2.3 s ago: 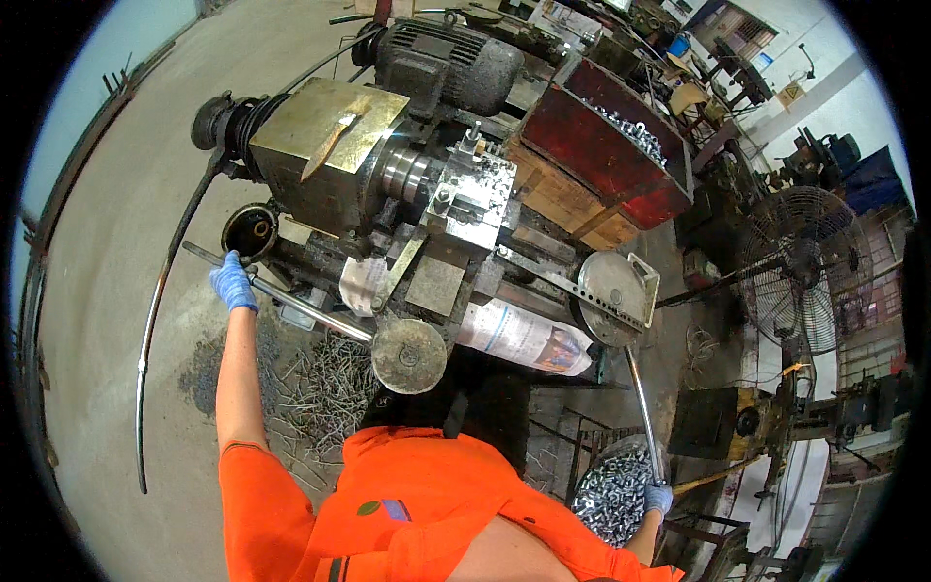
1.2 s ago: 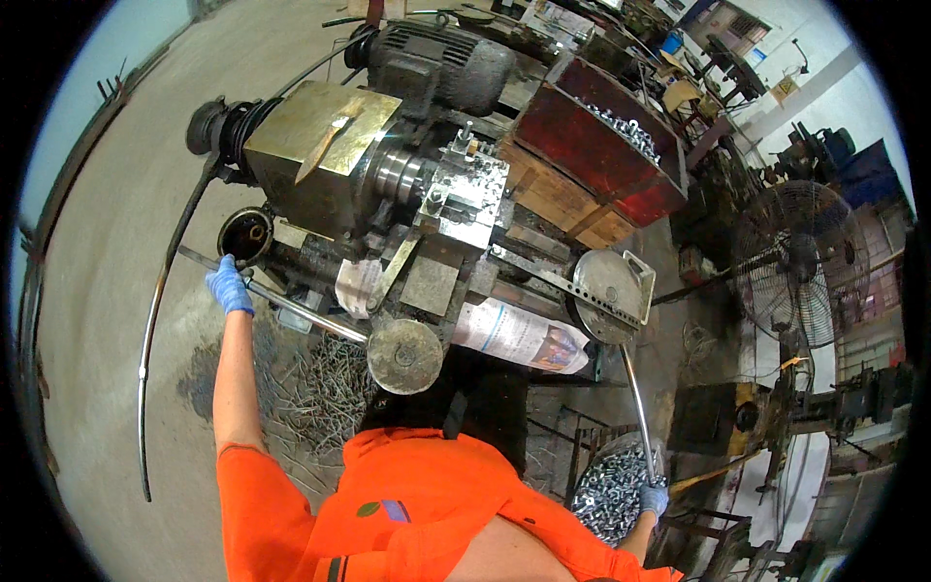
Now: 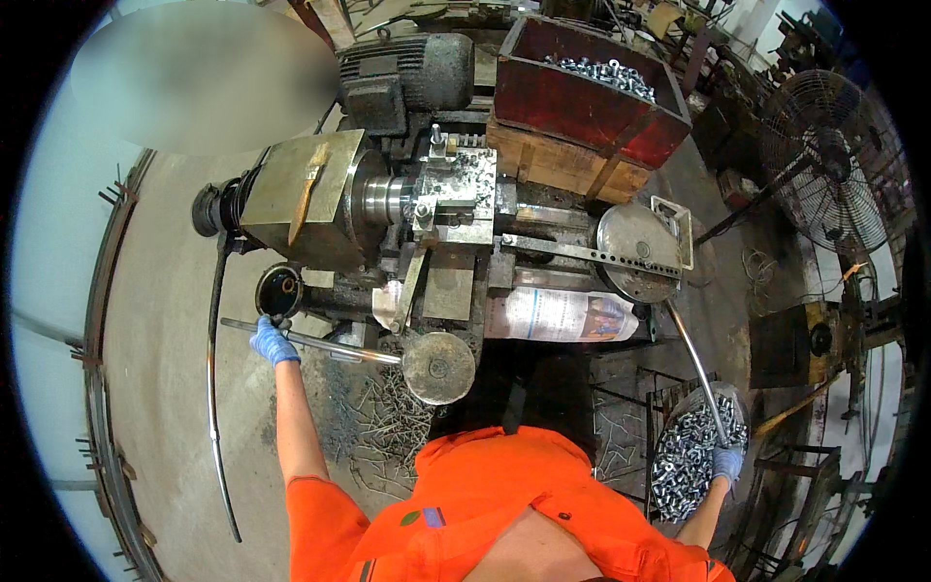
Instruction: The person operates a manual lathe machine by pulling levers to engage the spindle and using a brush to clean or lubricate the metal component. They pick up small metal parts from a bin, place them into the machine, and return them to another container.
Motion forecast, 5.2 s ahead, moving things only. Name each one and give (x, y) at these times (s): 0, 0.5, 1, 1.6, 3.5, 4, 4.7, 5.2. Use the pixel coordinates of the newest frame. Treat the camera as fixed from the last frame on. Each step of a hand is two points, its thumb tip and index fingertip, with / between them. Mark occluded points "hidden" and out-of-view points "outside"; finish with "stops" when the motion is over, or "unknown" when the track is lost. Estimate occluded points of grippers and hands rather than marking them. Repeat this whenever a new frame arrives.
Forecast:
chrome lever with thick round hub: (317, 343) (318, 343) (337, 349) hidden (325, 340) (314, 346) stops
steel lever with flat disc: (695, 364) (695, 365) (691, 378) (696, 393) (716, 259) (728, 275) stops
lathe tool carriage block: (455, 195) (455, 195) (455, 195) (455, 195) (474, 195) stops
left hand: (265, 314)/(269, 312) (265, 313)/(270, 312) (260, 318)/(268, 314) (262, 299)/(267, 302) (269, 323)/(283, 329) (339, 343)/(336, 345) (345, 356)/(336, 354) (203, 385)/(206, 389)
right hand: (720, 448)/(728, 451) (715, 452)/(726, 454) (710, 458)/(717, 463) (703, 454)/(705, 460) (706, 273)/(728, 255) (692, 335)/(698, 332) (594, 232)/(603, 245) (425, 189)/(455, 186)

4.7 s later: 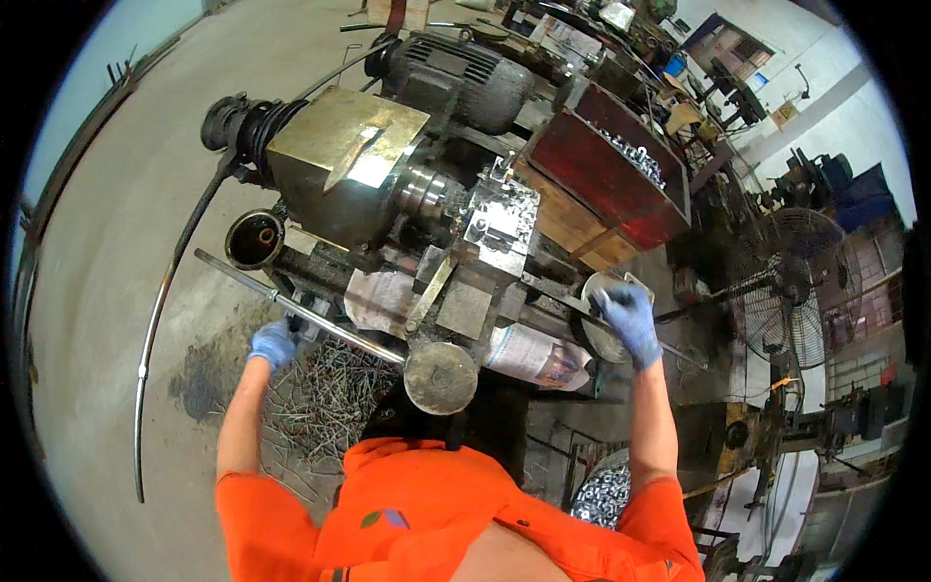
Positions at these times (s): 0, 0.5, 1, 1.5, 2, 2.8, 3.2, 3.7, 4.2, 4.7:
wooden-handled brush: (351, 157) (351, 157) (351, 157) (351, 157) (351, 157) (351, 162) (281, 143) (430, 206) (427, 218) (359, 145)
long bent steel lever: (154, 317) (156, 314) (143, 297) (202, 303) (200, 292) (192, 346) stops
small shiny metal fitting: (457, 202) (460, 202) (451, 201) (441, 200) (446, 195) (587, 330) (597, 343) (584, 363) (592, 375) (598, 399)
left hand: (297, 331)/(286, 326) (140, 311)/(140, 317) (126, 296)/(122, 305) (198, 337)/(191, 353) (206, 340)/(192, 348) (350, 186)/(338, 161) (273, 167)/(267, 153) (434, 220)/(429, 204) (415, 238)/(411, 223) (299, 165)/(285, 144)
right hand: (595, 291)/(596, 304) (462, 198)/(483, 206) (487, 185)/(501, 193) (427, 215)/(446, 208) (432, 210)/(460, 206) (577, 330)/(586, 322) (587, 344)/(592, 337) (576, 366)/(580, 359) (587, 378)/(591, 372) (597, 403)/(601, 403)

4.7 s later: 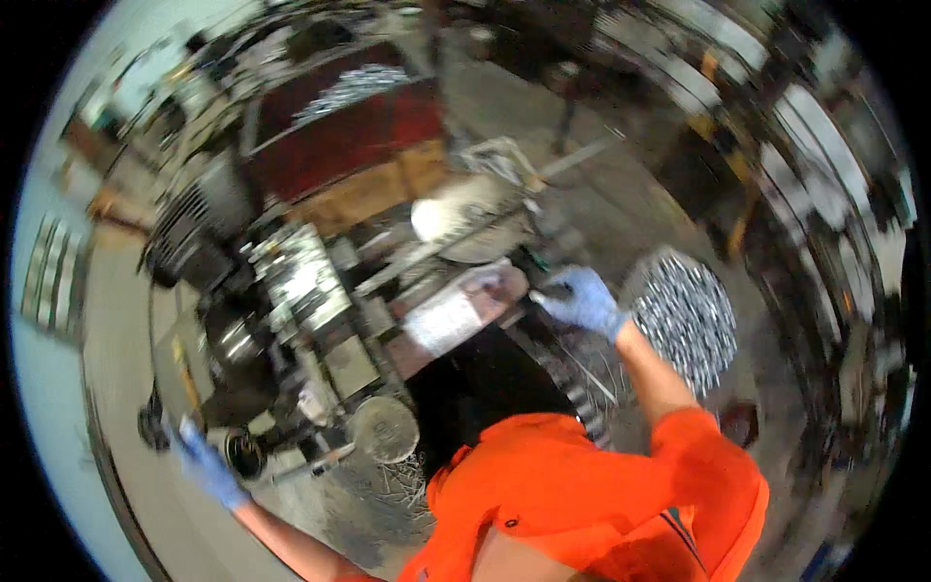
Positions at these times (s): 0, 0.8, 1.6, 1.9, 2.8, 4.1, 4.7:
long bent steel lever: (257, 559) (257, 559) (257, 559) (257, 559) (257, 559) (245, 558) (236, 560)
small shiny metal fitting: hidden hidden (612, 249) (465, 291) (315, 375) (276, 317) (271, 310)
left hand: (184, 425)/(173, 417) (277, 437)/(285, 446) (271, 424)/(269, 413) (377, 351)/(372, 335) (311, 393)/(312, 381) (274, 580)/(266, 576) (302, 480)/(300, 481)
right hand: (537, 299)/(546, 290) (637, 291)/(656, 289) (648, 257)/(620, 249) (500, 319)/(478, 297) (350, 396)/(328, 383) (273, 347)/(282, 313) (328, 276)/(335, 262)

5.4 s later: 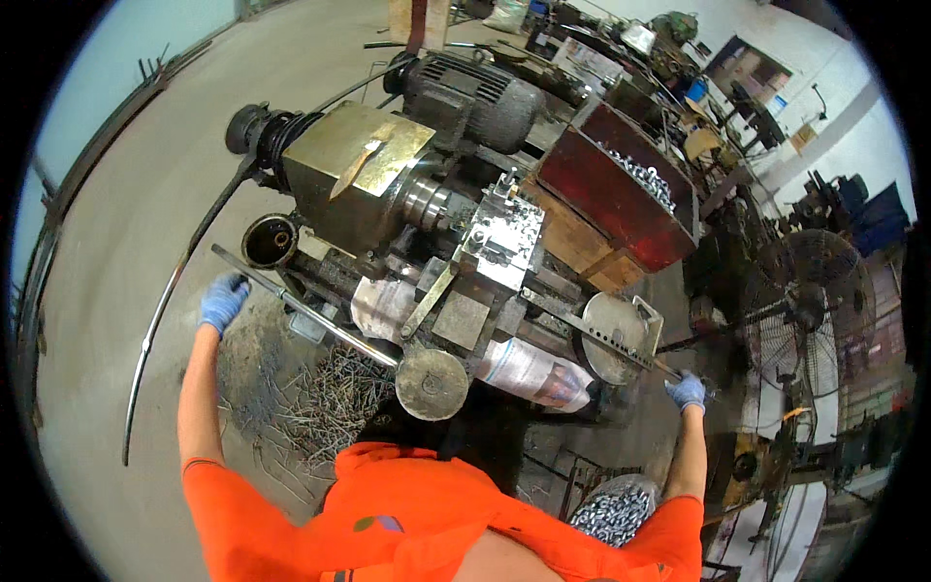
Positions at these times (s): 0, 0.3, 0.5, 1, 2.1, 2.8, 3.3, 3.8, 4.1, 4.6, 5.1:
steel lever with flat disc: (681, 378) (676, 393) (656, 428) (643, 445) (638, 444) (636, 447) (635, 447) (634, 448) (634, 449) (631, 456) (629, 460)
left hand: (245, 285)/(243, 277) (256, 246)/(253, 244) (289, 249)/(281, 255) (289, 247)/(279, 255) (290, 246)/(279, 249) stops
right hand: (668, 383)/(682, 372) (664, 397)/(677, 394) (651, 438)/(662, 445) (644, 518)/(651, 523) (639, 518)/(647, 524) (637, 520)/(644, 526) (634, 525)/(643, 529) (632, 525)/(641, 531) (631, 525)/(640, 532) (630, 528)/(636, 535) (624, 526)/(630, 537)

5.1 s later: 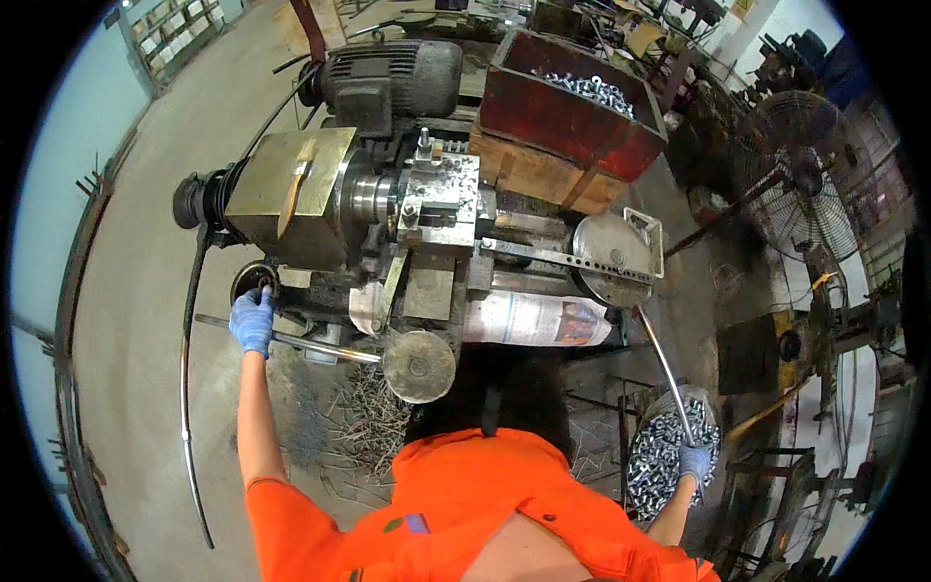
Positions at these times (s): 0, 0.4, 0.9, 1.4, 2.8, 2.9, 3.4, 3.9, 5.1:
wooden-handled brush: (295, 186) (295, 186) (295, 186) (295, 186) (295, 186) (295, 186) (295, 186) (295, 186) (239, 161)
long bent steel lever: (185, 371) (185, 371) (185, 371) (185, 371) (185, 371) (185, 371) (188, 376) (217, 357) hidden
steel lever with flat disc: (669, 375) (668, 378) (664, 374) (704, 299) stops
small shiny metal fitting: hidden hidden hidden hidden (415, 195) (415, 195) (411, 195) (404, 193) (587, 284)
left hand: (267, 288)/(260, 292) (266, 290)/(259, 295) (266, 292)/(257, 297) (272, 294)/(266, 301) (318, 350)/(310, 350) (290, 353)/(281, 352) (178, 382)/(180, 392) (234, 391)/(227, 406) (232, 169)/(227, 172)
right hand: (684, 443)/(694, 452) (679, 448)/(694, 453) (665, 395)/(689, 389) (706, 300)/(719, 292) (639, 297)/(647, 291) (598, 255)/(606, 246) (379, 221)/(397, 204) (371, 220)/(398, 204) (571, 295)/(577, 281)

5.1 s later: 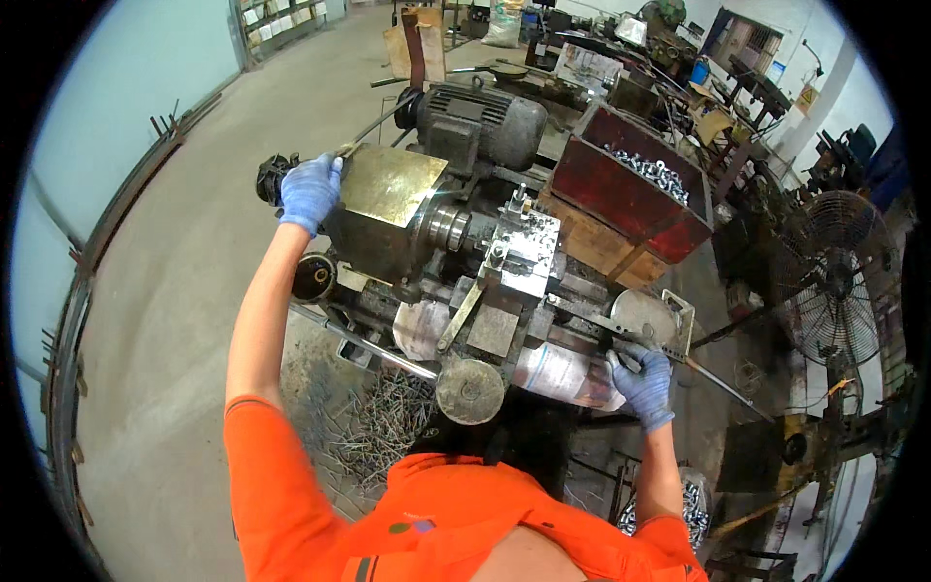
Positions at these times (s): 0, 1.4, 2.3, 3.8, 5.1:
wooden-handled brush: (345, 154) (458, 266) (386, 189) stops
small shiny metal fitting: (623, 354) (640, 388) (695, 493) hidden hidden
small shiny metal fitting: hidden hidden hidden (690, 458) (489, 258)
left hand: (339, 160)/(330, 160) (462, 267)/(457, 263) (339, 261)/(333, 243) (385, 282)/(380, 277) (372, 273)/(374, 269)
right hand: (611, 357)/(618, 347) (634, 396)/(640, 386) (699, 484)/(699, 491) (675, 472)/(682, 463) (479, 286)/(493, 275)

